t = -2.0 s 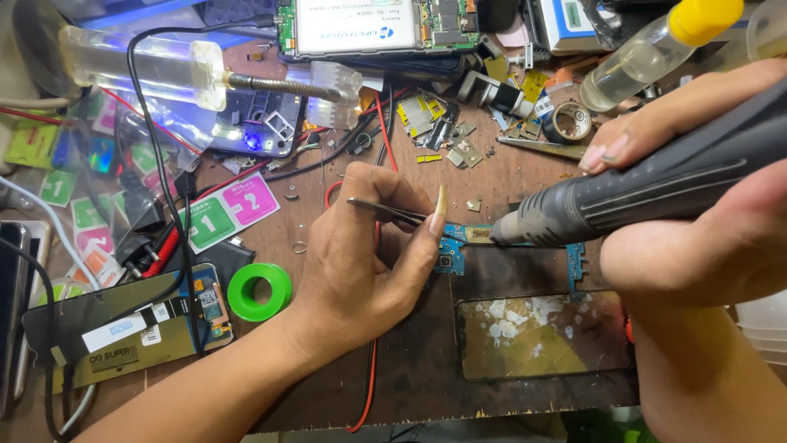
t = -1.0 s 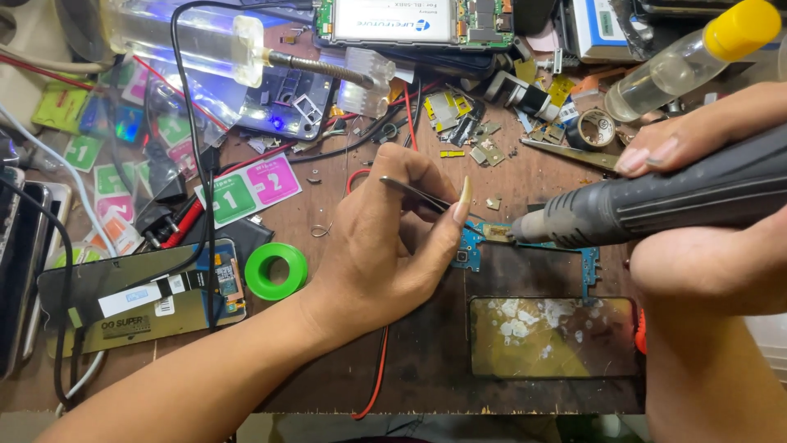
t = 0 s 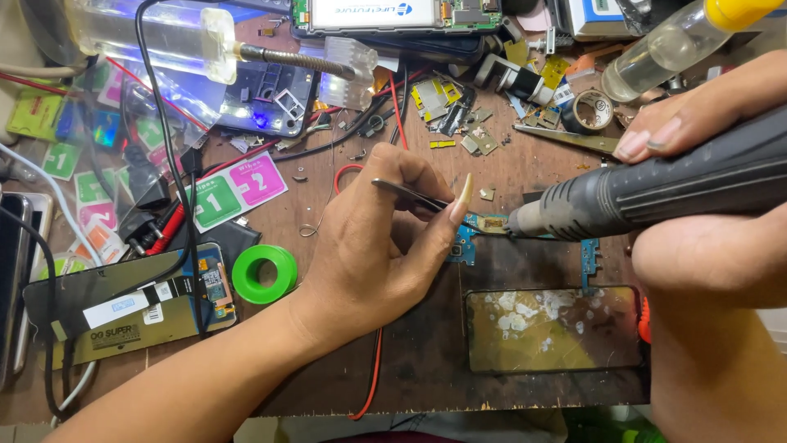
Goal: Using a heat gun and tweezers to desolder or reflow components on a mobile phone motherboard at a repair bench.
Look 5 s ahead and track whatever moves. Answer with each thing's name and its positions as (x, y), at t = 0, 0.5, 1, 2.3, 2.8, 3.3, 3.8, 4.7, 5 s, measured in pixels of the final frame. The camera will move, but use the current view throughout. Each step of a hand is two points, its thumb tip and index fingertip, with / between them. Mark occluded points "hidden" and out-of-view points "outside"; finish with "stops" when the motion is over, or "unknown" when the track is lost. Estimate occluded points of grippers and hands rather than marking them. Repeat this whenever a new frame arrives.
right hand: outside/(681, 147) outside/(676, 145) outside/(673, 150) outside/(674, 148) (769, 178)/(664, 157) (786, 178)/(668, 148) (780, 182)/(665, 148) outside/(675, 151) (782, 190)/(672, 149)

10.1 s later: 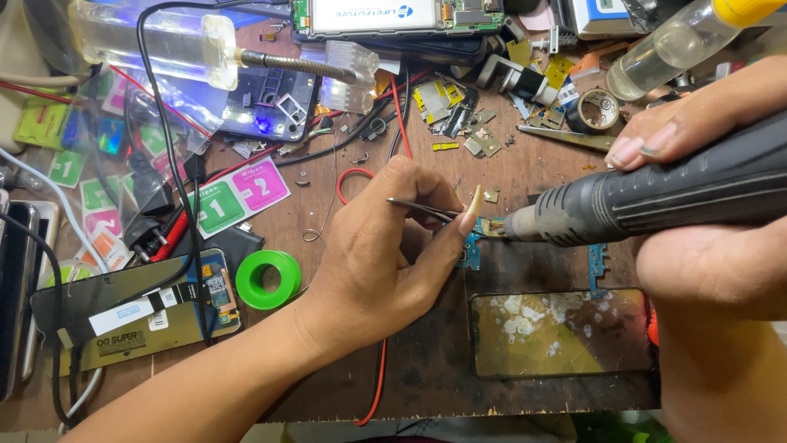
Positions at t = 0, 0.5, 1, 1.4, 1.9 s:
metal tweezers: (437, 212) (436, 212) (430, 211) (431, 212) (419, 206)
right hand: outside/(683, 151) outside/(685, 142) (774, 182)/(675, 143) (719, 177)/(678, 144) outside/(678, 147)

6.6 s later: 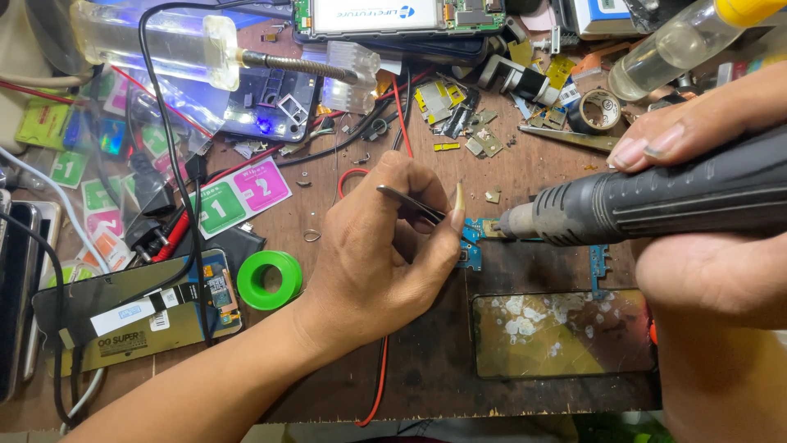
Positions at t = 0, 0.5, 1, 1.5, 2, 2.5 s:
right hand: outside/(696, 161) outside/(695, 160) outside/(682, 149) outside/(671, 153) outside/(683, 157) outside/(700, 170)

